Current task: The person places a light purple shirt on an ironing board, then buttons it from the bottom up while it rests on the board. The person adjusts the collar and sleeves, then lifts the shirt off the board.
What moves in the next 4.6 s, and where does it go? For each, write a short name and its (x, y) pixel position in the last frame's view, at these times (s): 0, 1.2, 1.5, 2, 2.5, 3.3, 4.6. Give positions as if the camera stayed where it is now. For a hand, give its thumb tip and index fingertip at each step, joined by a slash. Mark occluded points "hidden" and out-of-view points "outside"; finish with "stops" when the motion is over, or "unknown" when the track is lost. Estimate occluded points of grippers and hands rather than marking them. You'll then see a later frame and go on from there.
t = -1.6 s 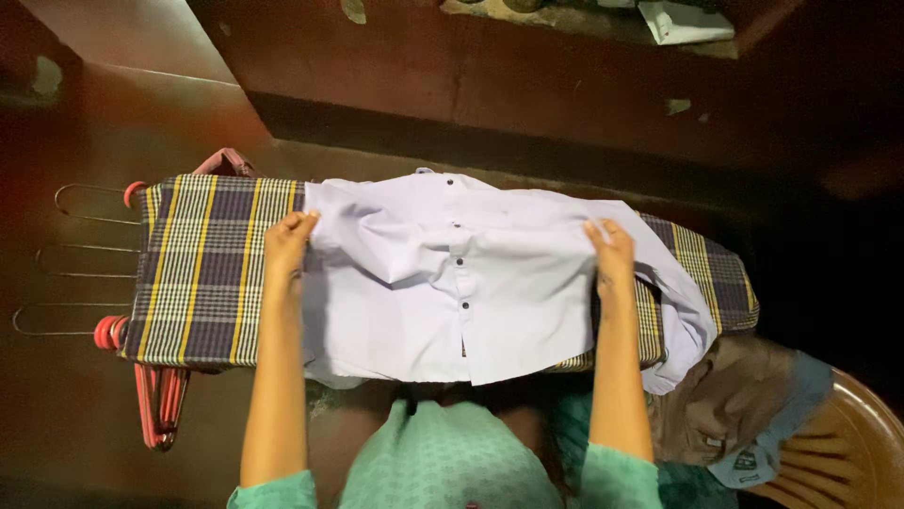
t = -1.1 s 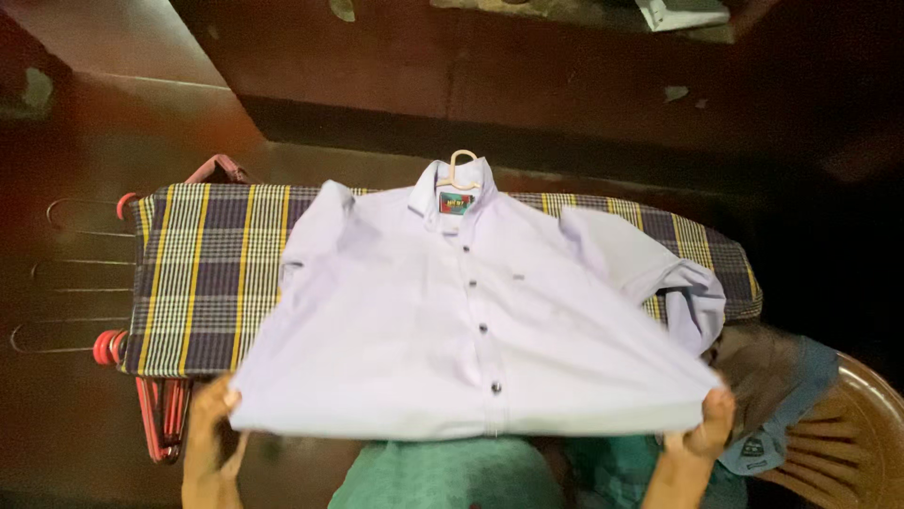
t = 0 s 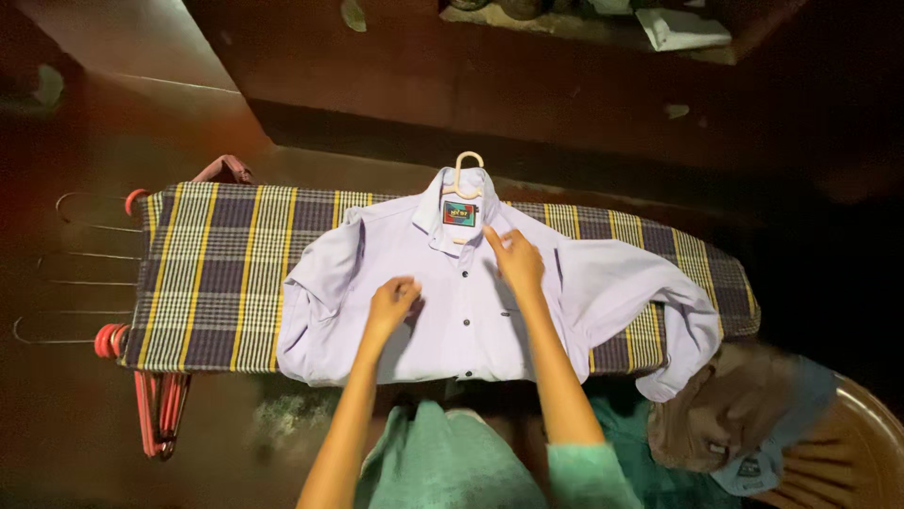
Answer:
left hand: (418, 286)/(413, 281) (449, 236)/(445, 227) (445, 234)/(453, 223) (456, 232)/(454, 219) (454, 231)/(444, 211) (453, 232)/(447, 223) (450, 247)/(449, 234)
right hand: (485, 232)/(500, 247) (454, 250)/(458, 252) (457, 243)/(463, 249) (463, 239)/(468, 243) (458, 238)/(460, 241) (459, 238)/(464, 235) (456, 246)/(459, 241)

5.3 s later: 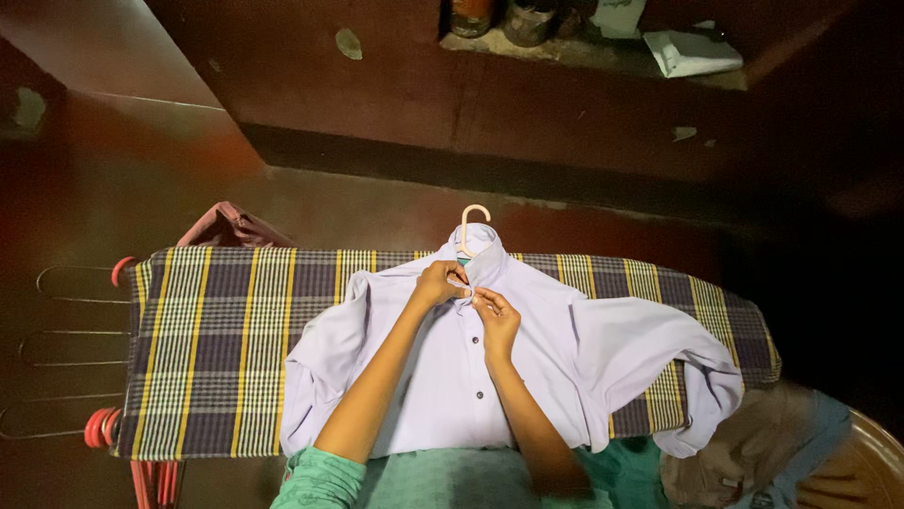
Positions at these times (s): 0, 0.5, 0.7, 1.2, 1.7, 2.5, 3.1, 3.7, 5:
left hand: (467, 295)/(462, 282) (465, 297)/(459, 281) (464, 296)/(458, 280) (464, 297)/(458, 283) (463, 298)/(458, 283) (460, 296)/(458, 283) (462, 295)/(460, 289) (458, 300)/(456, 293) (444, 290)/(442, 287)
right hand: (475, 300)/(476, 292) (475, 296)/(479, 290) (478, 295)/(484, 290) (477, 298)/(486, 293) (474, 299)/(480, 292) (470, 299)/(477, 293) (466, 303)/(474, 295) (460, 302)/(470, 294) (456, 300)/(460, 293)

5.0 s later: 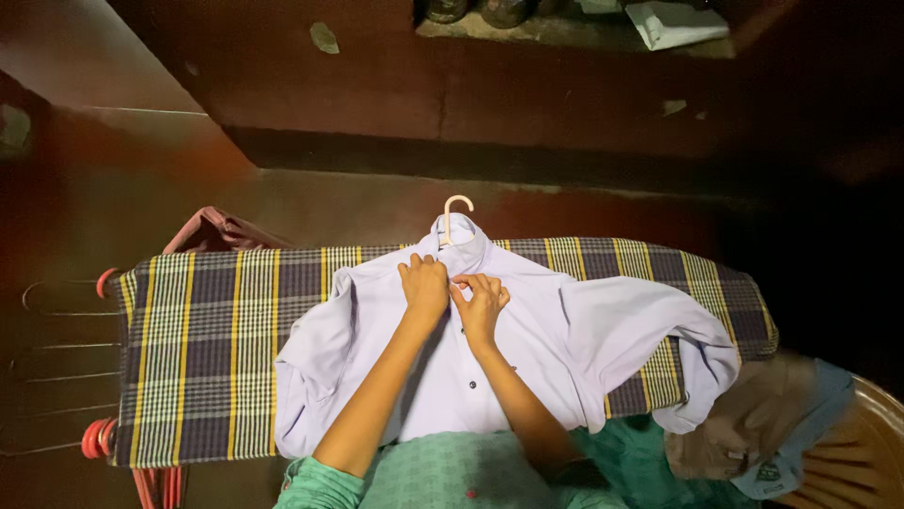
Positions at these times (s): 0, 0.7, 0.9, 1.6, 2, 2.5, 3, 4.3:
left hand: (440, 280)/(438, 277) (442, 282)/(436, 278) (445, 285)/(444, 285) (454, 283)/(451, 285) (457, 284)/(453, 281) (462, 282)/(457, 279) (461, 287)/(455, 285) (454, 290)/(451, 287)
right hand: (452, 289)/(455, 282) (451, 295)/(454, 289) (446, 299)/(456, 290) (463, 293)/(463, 291) stops

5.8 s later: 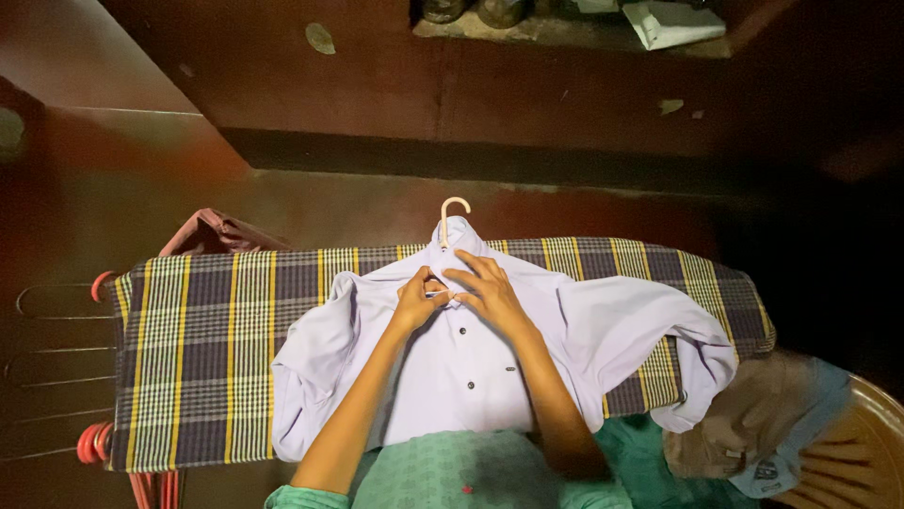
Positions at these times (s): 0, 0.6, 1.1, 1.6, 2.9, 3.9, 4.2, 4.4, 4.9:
pale peach plastic hanger: (445, 232) (445, 232) (445, 232) (445, 232) (445, 232) (445, 232) (450, 230) (447, 234) (464, 296)
left hand: (451, 294)/(439, 279) (454, 308)/(442, 272) (448, 295)/(432, 270) (449, 296)/(436, 273) (451, 298)/(458, 272) (447, 241)/(419, 242) (435, 238)/(426, 237) (423, 236)/(424, 240) (410, 293)/(425, 291)
right hand: (456, 302)/(450, 274) (462, 300)/(463, 296) (454, 285)/(463, 273) (454, 298)/(460, 292) (471, 274)/(443, 250) (490, 251)/(501, 240) (477, 228)/(481, 226) (487, 230)/(492, 231) (506, 269)/(489, 268)

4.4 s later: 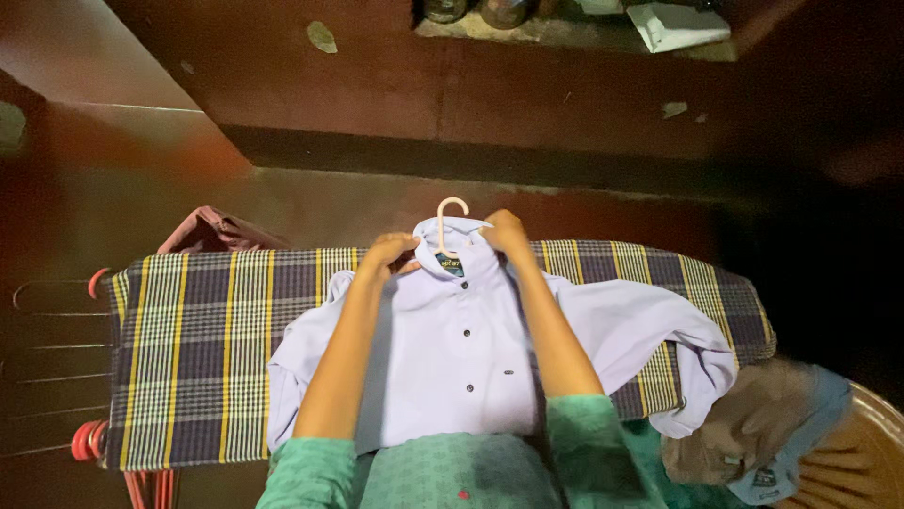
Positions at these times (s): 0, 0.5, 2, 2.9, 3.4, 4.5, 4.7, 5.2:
light purple button-up shirt: (460, 353) (463, 374) (456, 371) (456, 378) (454, 381) (459, 373) (461, 372) (457, 413)
pale peach plastic hanger: (441, 236) (459, 302) (435, 281) (434, 292) (434, 313) (429, 272) (434, 274) (518, 388)
left hand: (416, 238)/(418, 243) (405, 298)/(419, 296) (407, 326)/(412, 315) (398, 310)/(414, 307) (393, 295)/(412, 304) (404, 294)/(415, 287) (406, 296)/(405, 280) (403, 385)/(397, 361)
right hand: (481, 232)/(485, 232) (501, 273)/(484, 271) (497, 303)/(490, 294) (485, 295)/(476, 302) (493, 275)/(476, 296) (447, 235)/(460, 201) (443, 228)/(439, 231) (549, 353)/(546, 336)

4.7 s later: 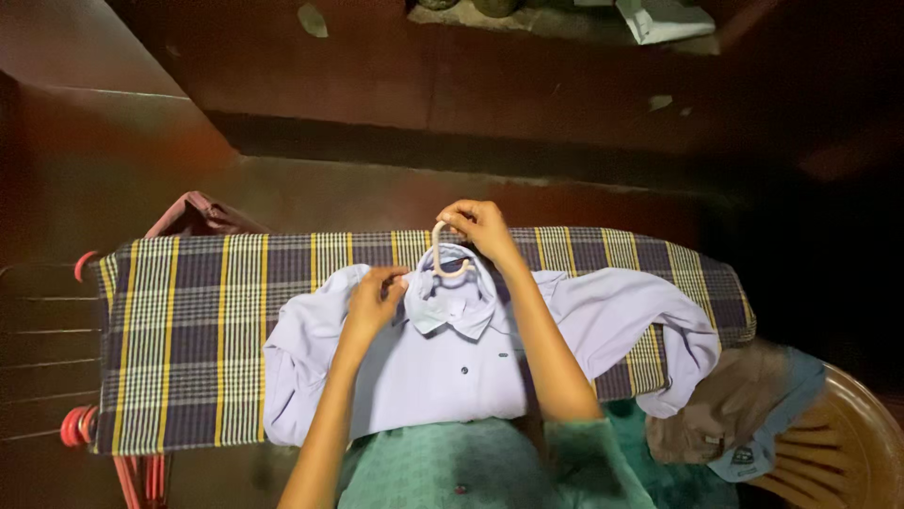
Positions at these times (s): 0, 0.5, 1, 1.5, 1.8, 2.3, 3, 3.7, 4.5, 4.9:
light purple button-up shirt: (460, 358) (461, 388) outside outside outside outside (489, 481) outside outside (530, 508)
pale peach plastic hanger: (438, 259) (524, 336) outside outside outside (537, 498) (460, 463) (509, 483) (564, 482) (592, 478)
left hand: (408, 283)/(408, 268) (407, 363)/(401, 339) outside outside outside outside outside outside outside/(362, 500) (362, 508)/(354, 499)
right hand: (446, 217)/(442, 220) (551, 329)/(549, 312) outside outside outside (597, 484)/(590, 424) (604, 400)/(602, 395) (531, 465)/(522, 457) (592, 464)/(581, 460) (629, 458)/(614, 446)

